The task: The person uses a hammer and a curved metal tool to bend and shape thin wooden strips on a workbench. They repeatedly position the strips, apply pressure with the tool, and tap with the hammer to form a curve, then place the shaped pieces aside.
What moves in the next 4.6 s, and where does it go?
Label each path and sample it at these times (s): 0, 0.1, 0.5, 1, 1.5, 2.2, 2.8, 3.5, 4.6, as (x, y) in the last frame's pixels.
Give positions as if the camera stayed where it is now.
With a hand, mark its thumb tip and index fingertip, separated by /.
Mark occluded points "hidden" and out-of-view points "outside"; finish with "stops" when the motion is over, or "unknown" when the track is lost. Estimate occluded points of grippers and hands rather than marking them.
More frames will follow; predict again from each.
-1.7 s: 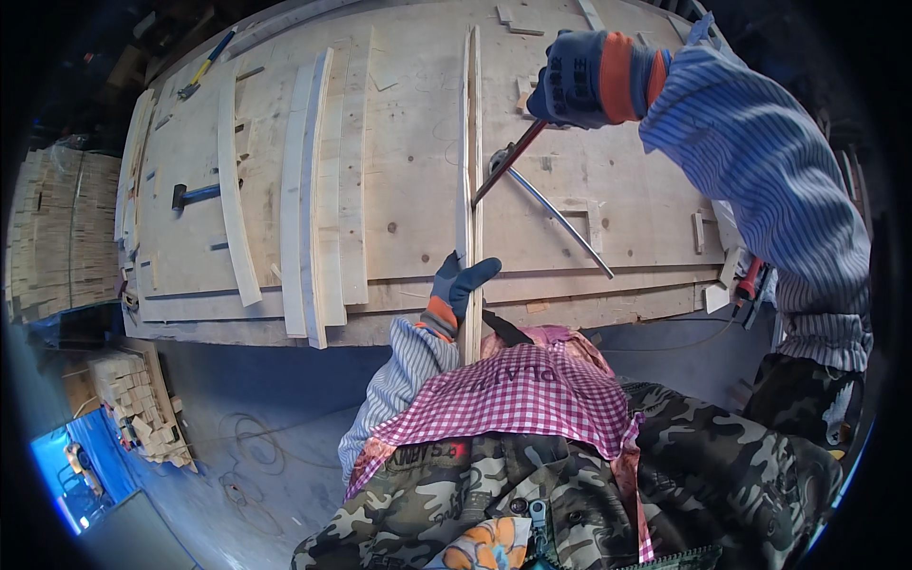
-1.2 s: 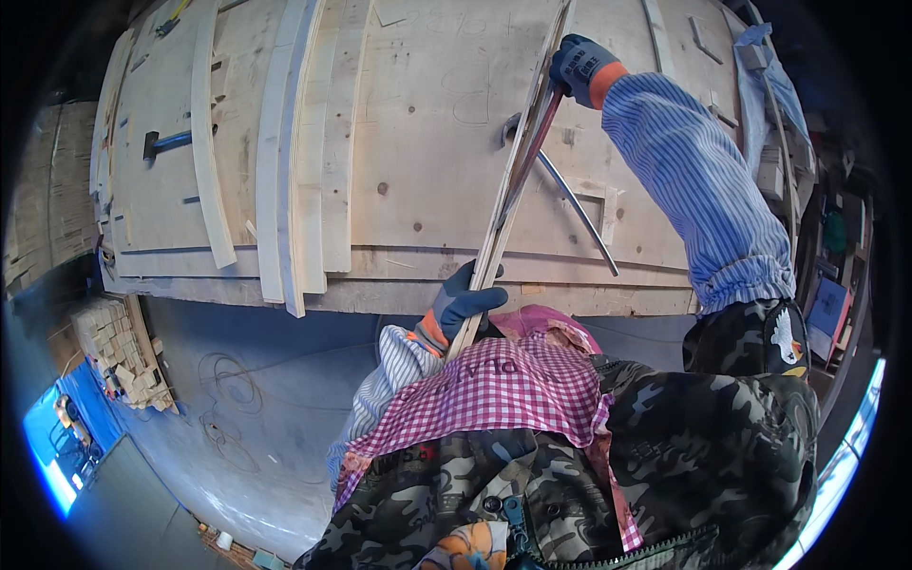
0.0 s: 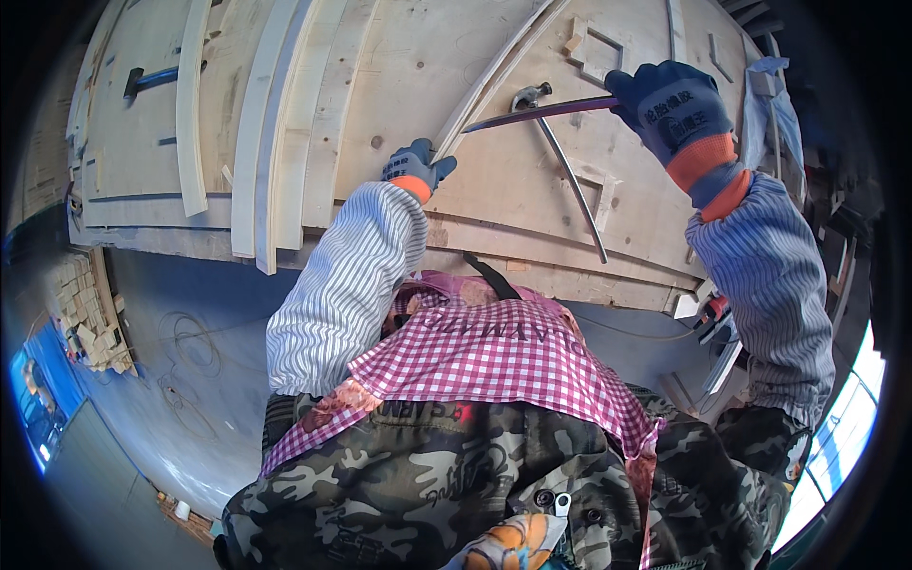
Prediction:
long layered wooden strip: (482, 91) (477, 93) (435, 96) (437, 114) (440, 123) (443, 119) (462, 92) stops
long red metal chisel: (556, 110) (546, 108) (514, 95) (538, 100) (505, 129) (486, 130) (498, 57) (433, 105) (404, 118)
steel claw hammer: (566, 164) (566, 164) (566, 164) (566, 164) (566, 164) (566, 164) (566, 164) (566, 164) (574, 51)
left hand: (456, 166)/(423, 148) (451, 166)/(417, 144) (403, 192)/(366, 164) (402, 222)/(373, 206) (407, 220)/(392, 211) (409, 221)/(394, 208) (423, 183)/(401, 150) (449, 125)/(435, 125) (426, 122)/(425, 119)
right hand: (625, 98)/(625, 85) (613, 95)/(614, 85) (584, 80)/(588, 74) (614, 106)/(614, 89) (580, 103)/(556, 85) (544, 97)/(520, 80) (483, 119)/(477, 112) (488, 15)/outside (635, 148)/(614, 120)

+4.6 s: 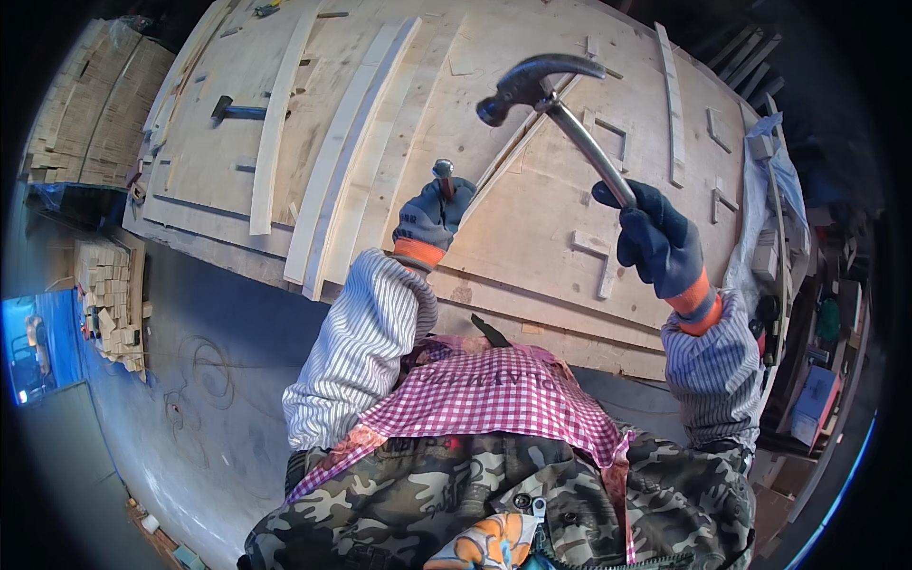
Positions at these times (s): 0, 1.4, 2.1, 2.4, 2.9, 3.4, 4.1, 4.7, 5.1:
long layered wooden strip: (502, 160) (502, 160) (502, 160) (502, 160) (512, 174) (528, 146) (522, 155) (495, 156) (502, 158)
long red metal chisel: (446, 188) (458, 166) (456, 179) (459, 187) (498, 245) (489, 223) (513, 221) (537, 244) (435, 252)
steel claw hammer: (581, 140) (539, 133) (576, 134) (592, 187) (596, 239) stops
left hand: (463, 194)/(463, 190) (468, 176)/(464, 177) (469, 189)/(465, 187) (471, 200)/(467, 198) (482, 245)/(478, 223) (512, 146)/(490, 141) (510, 146)/(492, 142) (498, 128)/(477, 124) (491, 136)/(477, 139)
right hand: (632, 222)/(616, 198) (616, 207)/(602, 165) (616, 221)/(612, 188) (599, 216)/(604, 198) (507, 269)/(516, 264) (484, 254)/(488, 234) (483, 244)/(492, 223) (512, 295)/(515, 262) (367, 279)/(345, 226)

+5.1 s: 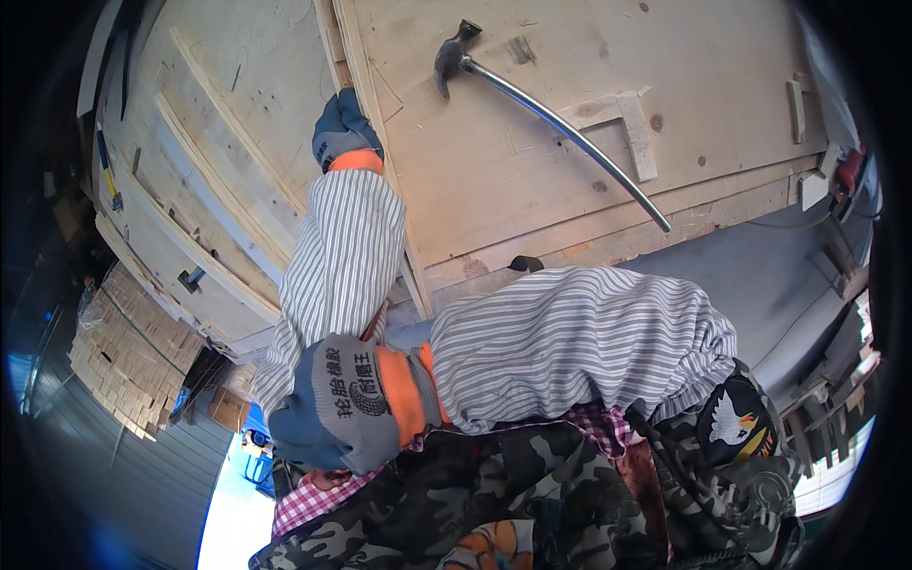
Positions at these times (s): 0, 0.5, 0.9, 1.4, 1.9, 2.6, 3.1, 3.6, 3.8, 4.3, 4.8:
long layered wooden strip: (372, 114) (377, 125) (374, 120) (405, 102) (425, 136) (437, 82) (413, 71) (370, 113) stops
long red metal chisel: (373, 328) (412, 299) (442, 304) (530, 245) (543, 226) (535, 242) (499, 257) (392, 295) (398, 297) (415, 299) (416, 299)
steel claw hammer: (563, 125) (563, 125) (563, 125) (563, 125) (563, 125) (563, 125) (563, 125) (563, 125) (547, 77) (482, 77) (432, 157)
left hand: (345, 95)/(346, 97) (354, 102)/(352, 104) (352, 85)/(342, 93) (395, 71)/(354, 72) (458, 280)/(412, 261) (472, 249)/(432, 240) (448, 249)/(408, 238) (391, 276)/(384, 275) (407, 275)/(395, 290) (424, 274)/(416, 296) (420, 268)/(414, 291)
right hand: (328, 444)/(293, 424) (435, 467)/(399, 457) (452, 452)/(425, 441) (602, 240)/(606, 251) (606, 236)/(620, 253) (590, 298)/(609, 303) (567, 328)/(558, 301) (421, 282)/(401, 222) (576, 103)/(602, 64) (556, 134)/(553, 151) (504, 197)/(514, 214)

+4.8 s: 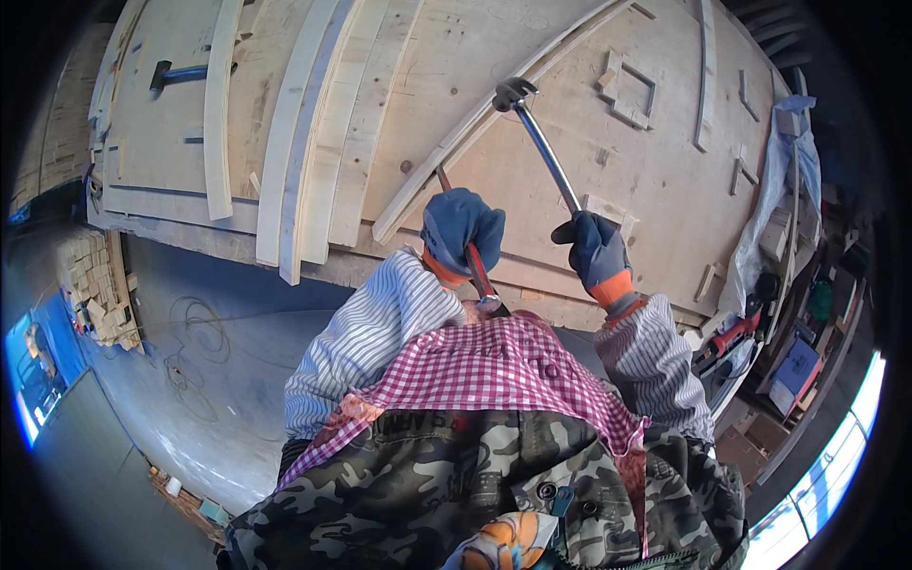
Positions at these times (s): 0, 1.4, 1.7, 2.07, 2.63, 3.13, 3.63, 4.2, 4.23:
long layered wooden strip: (489, 111) (489, 111) (489, 111) (489, 111) (489, 111) (489, 111) (489, 111) (474, 102) (475, 99)
long red metal chisel: (467, 239) (475, 235) (472, 235) (472, 237) (470, 235) (467, 228) (438, 209) (382, 206) (379, 204)
steel claw hammer: (550, 160) (513, 209) (614, 135) (524, 186) (540, 150) (497, 208) (550, 192) (530, 123) (530, 123)
left hand: (499, 215)/(479, 229) (512, 229)/(487, 237) (508, 228)/(488, 237) (505, 219)/(481, 233) (505, 218)/(479, 231) (496, 205)/(476, 219) (469, 185)/(445, 194) (392, 193)/(393, 216) (390, 204)/(392, 229)
right hand: (579, 213)/(562, 232) (544, 240)/(535, 257) (593, 227)/(564, 236) (555, 241)/(542, 250) (559, 233)/(553, 231) (535, 239)/(530, 259) (569, 224)/(565, 238) (460, 116)/(468, 83) (451, 107)/(458, 73)

